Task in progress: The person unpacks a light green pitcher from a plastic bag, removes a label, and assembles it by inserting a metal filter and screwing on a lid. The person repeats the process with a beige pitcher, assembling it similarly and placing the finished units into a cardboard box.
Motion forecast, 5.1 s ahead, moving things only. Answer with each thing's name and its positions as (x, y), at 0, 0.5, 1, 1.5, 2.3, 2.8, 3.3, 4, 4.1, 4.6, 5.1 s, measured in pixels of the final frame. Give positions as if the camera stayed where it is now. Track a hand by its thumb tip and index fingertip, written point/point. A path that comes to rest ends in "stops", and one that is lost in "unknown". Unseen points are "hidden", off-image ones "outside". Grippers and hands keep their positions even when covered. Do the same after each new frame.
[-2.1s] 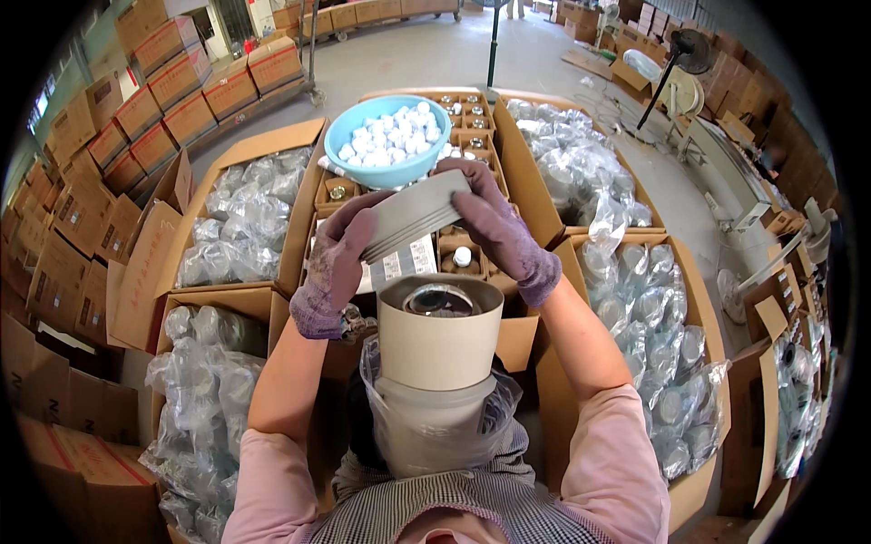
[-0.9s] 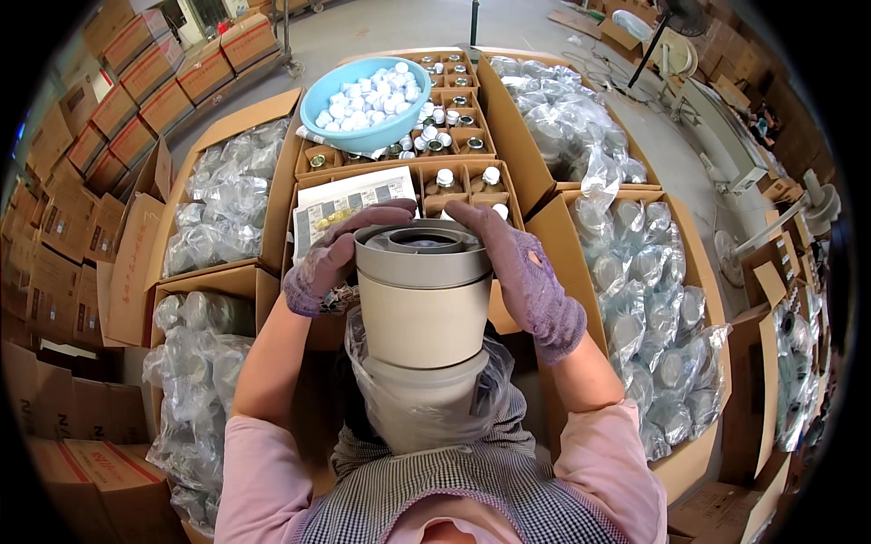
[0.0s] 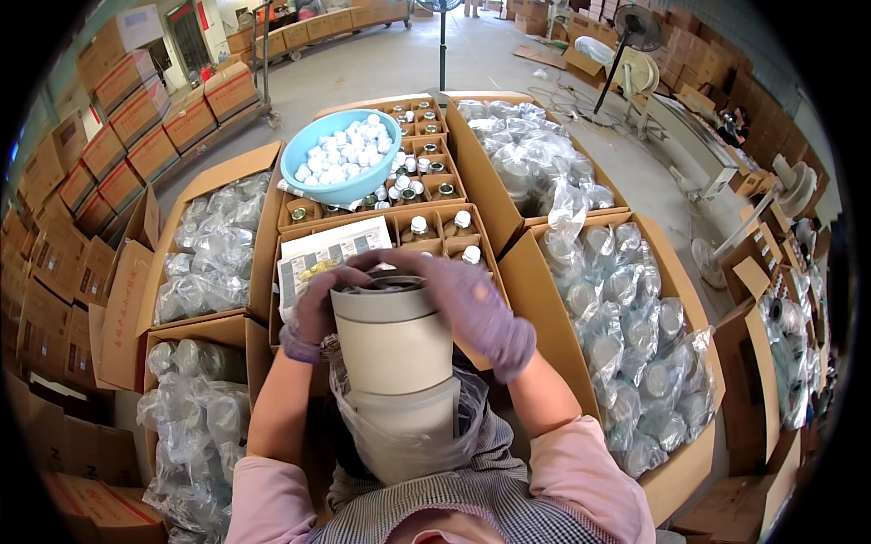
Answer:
gray threaded ring lid: (389, 295) (429, 284) (418, 301) (397, 302) (425, 300) (407, 305) (394, 299) (412, 296) (413, 311) (436, 322) (397, 317)
beige pitcher half wrapped in plastic: (400, 384) (423, 376) (414, 385) (404, 386) (418, 391) (410, 393) (407, 386) (414, 387) (413, 393) (421, 403) (404, 402)
left hand: (330, 278)/(367, 283) (394, 296)/(407, 265) (392, 306)/(400, 283) (357, 306)/(376, 289) (413, 315)/(418, 286) (384, 309)/(387, 290) (342, 282)/(387, 282) (375, 289)/(397, 273) (393, 302)/(402, 287) (424, 334)/(418, 316) (341, 319)/(372, 314)
right hand: (420, 283)/(401, 253) (461, 250)/(428, 232) (458, 282)/(408, 278) (417, 290)/(401, 275) (426, 287)/(400, 283) (433, 276)/(398, 285) (428, 287)/(407, 268) (477, 294)/(418, 275) (462, 305)/(408, 288) (446, 292)/(400, 303) (442, 274)/(404, 292)

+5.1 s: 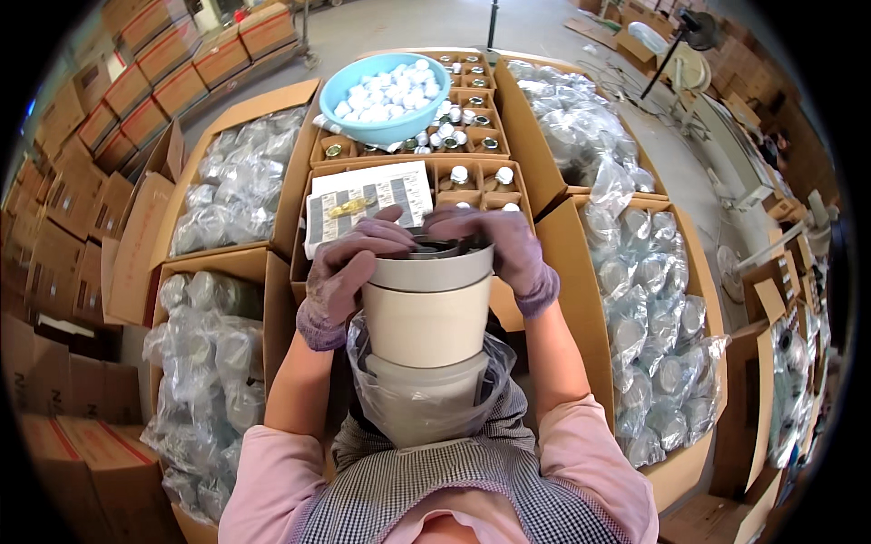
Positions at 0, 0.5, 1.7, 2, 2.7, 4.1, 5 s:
gray threaded ring lid: (430, 261) (446, 281) (436, 283) (440, 263) (437, 279) (510, 263) (436, 263)
beige pitcher half wrapped in plastic: (427, 355) (433, 362) (436, 361) (436, 354) (430, 366) (472, 357) (436, 352)
left hand: (371, 258)/(402, 255) (435, 300)/(439, 262) (410, 289)/(427, 255) (396, 254)/(425, 237) (359, 263)/(420, 250) (432, 235)/(459, 209) (375, 230)/(434, 243)
right hand: (484, 219)/(438, 235) (465, 254)/(428, 250) (467, 257)/(450, 265) (492, 237)/(451, 231) (489, 285)/(446, 248) (558, 248)/(504, 245) (465, 246)/(453, 239)

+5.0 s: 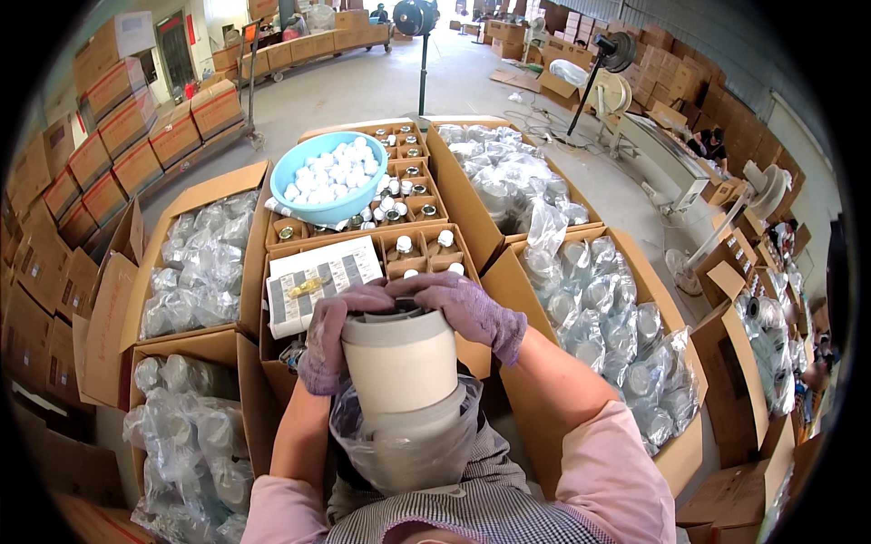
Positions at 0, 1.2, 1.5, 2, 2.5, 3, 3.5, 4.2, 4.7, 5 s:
gray threaded ring lid: (395, 324) (389, 326) (377, 331) (394, 333) (403, 331) (387, 338) (384, 334) (474, 324) (471, 331) (429, 330)
beige pitcher half wrapped in plastic: (407, 401) (407, 402) (397, 402) (402, 401) (403, 402) (397, 407) (397, 409) (448, 410) (446, 422) (423, 421)
left hand: (339, 301)/(390, 307) (329, 303)/(377, 314) (325, 306)/(365, 315) (379, 338)/(373, 321) (353, 323)/(384, 303) (322, 335)/(376, 330) (367, 357)/(377, 327) (420, 335)/(414, 295) (456, 359)/(422, 280) (369, 326)/(405, 314)
right hand: (418, 306)/(407, 302) (410, 320)/(390, 308) (400, 325)/(375, 314) (389, 339)/(365, 328) (465, 298)/(397, 305) (405, 331)/(402, 324) (390, 351)/(384, 327) (504, 295)/(483, 310) (504, 279)/(497, 306) (459, 306)/(431, 294)

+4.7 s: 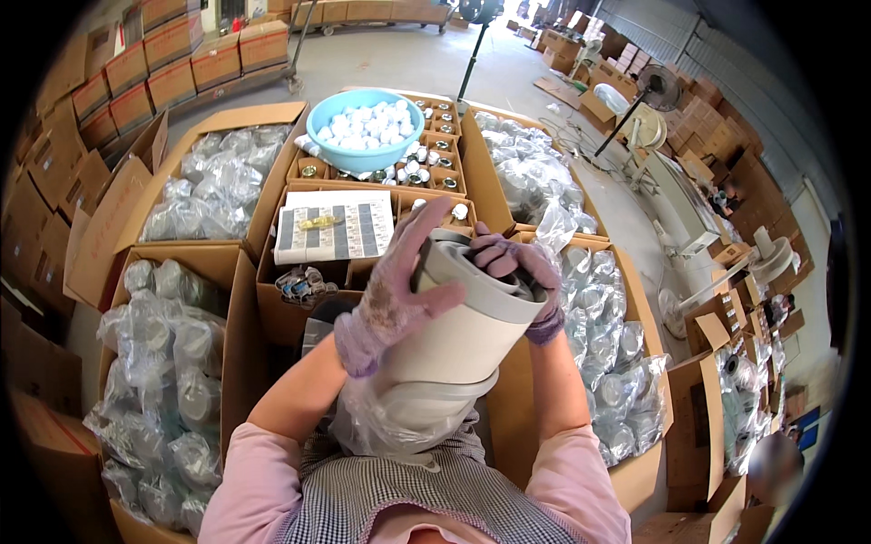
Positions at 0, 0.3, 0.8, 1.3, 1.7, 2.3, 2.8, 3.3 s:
gray threaded ring lid: (479, 277) (442, 266) (399, 269) (415, 279) (404, 275) (534, 309) (516, 318) (472, 279)
beige pitcher half wrapped in plastic: (435, 360) (416, 352) (390, 346) (399, 350) (396, 351) (459, 372) (454, 380) (424, 356)
left hand: (464, 293)/(449, 217) (394, 240)/(424, 245) (354, 257)/(379, 255) (398, 267)/(413, 262) (346, 243)/(395, 248) (445, 392)/(451, 312) (442, 410)/(438, 326) (394, 271)/(419, 280)
right hand: (517, 242)/(505, 265) (472, 253)/(448, 238) (423, 247)/(397, 245) (445, 287)/(424, 263) (419, 284)/(419, 269) (610, 352)/(540, 267) (543, 368)/(490, 272) (464, 253)/(449, 232)

